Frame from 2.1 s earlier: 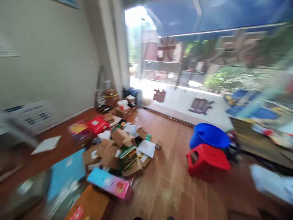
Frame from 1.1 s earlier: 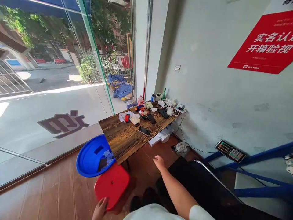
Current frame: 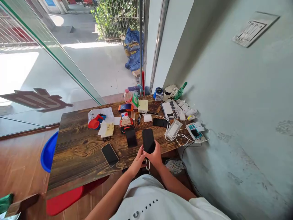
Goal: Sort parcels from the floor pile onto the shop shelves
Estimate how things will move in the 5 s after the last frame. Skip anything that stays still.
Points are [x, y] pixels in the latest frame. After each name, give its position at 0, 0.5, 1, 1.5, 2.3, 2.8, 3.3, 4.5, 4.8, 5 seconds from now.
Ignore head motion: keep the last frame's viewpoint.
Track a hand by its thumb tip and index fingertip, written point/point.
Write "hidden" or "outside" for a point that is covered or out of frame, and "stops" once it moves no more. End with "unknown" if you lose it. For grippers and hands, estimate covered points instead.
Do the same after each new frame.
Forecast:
black smartphone with charging cable: [148, 141] [134, 153] [124, 155] [121, 156] [124, 159] [123, 158] stops
left hand: [145, 153]/[143, 145] [124, 162]/[128, 148] [113, 170]/[117, 152] [108, 177]/[114, 157] [111, 183]/[117, 158] [110, 183]/[116, 156] [110, 185]/[116, 156] [109, 184]/[116, 159] [113, 186]/[116, 157] [113, 186]/[116, 157]
right hand: [145, 151]/[153, 141] [136, 170]/[141, 146] [122, 177]/[129, 151] [116, 184]/[120, 157] [121, 163]/[119, 156] [126, 167]/[119, 158] [128, 165]/[119, 157] [117, 189]/[119, 159] [118, 183]/[120, 158] [118, 182]/[120, 159]

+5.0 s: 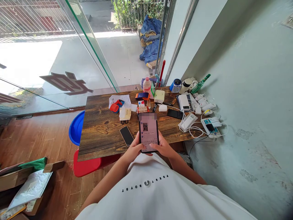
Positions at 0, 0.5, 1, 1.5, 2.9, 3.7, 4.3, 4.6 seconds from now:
left hand: [147, 148]/[145, 129] [145, 145]/[145, 129] [145, 147]/[146, 129] [144, 145]/[147, 129] [144, 146]/[144, 128] [146, 147]/[145, 129] [142, 144]/[146, 129] [142, 143]/[146, 129]
right hand: [151, 145]/[150, 130] [152, 146]/[150, 130] [150, 146]/[150, 130] [153, 145]/[150, 130] [152, 145]/[150, 131] [150, 150]/[149, 130] [154, 140]/[149, 129] [154, 138]/[153, 124]

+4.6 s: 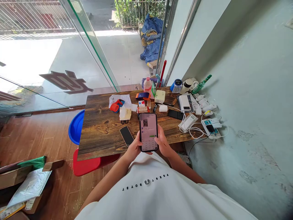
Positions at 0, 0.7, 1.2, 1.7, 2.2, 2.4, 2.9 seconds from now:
black smartphone with charging cable: [149, 132] [155, 127] [176, 121] [179, 119] stops
left hand: [143, 144]/[147, 130] [149, 136]/[151, 124] [174, 136]/[177, 122] [179, 117]/[178, 115] [177, 120]/[173, 117] [177, 120]/[173, 117] [174, 125]/[172, 117]
right hand: [155, 139]/[154, 125] [149, 143]/[162, 122] [171, 132]/[179, 119] [174, 127]/[184, 118] stops

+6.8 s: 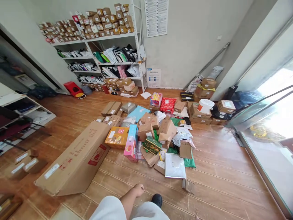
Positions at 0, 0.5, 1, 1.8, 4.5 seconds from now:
pink plastic mailer: [191, 144] [191, 144] [191, 144] [191, 144] [171, 174]

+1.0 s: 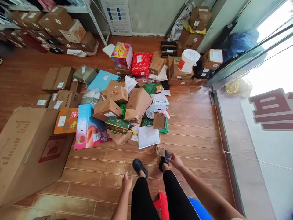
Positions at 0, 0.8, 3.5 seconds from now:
white padded mailer: [149, 137] hidden [142, 142]
pink plastic mailer: [165, 114] [165, 114] [141, 151]
right hand: [168, 160]/[169, 158] [169, 122]/[172, 121] [147, 144]/[149, 144]

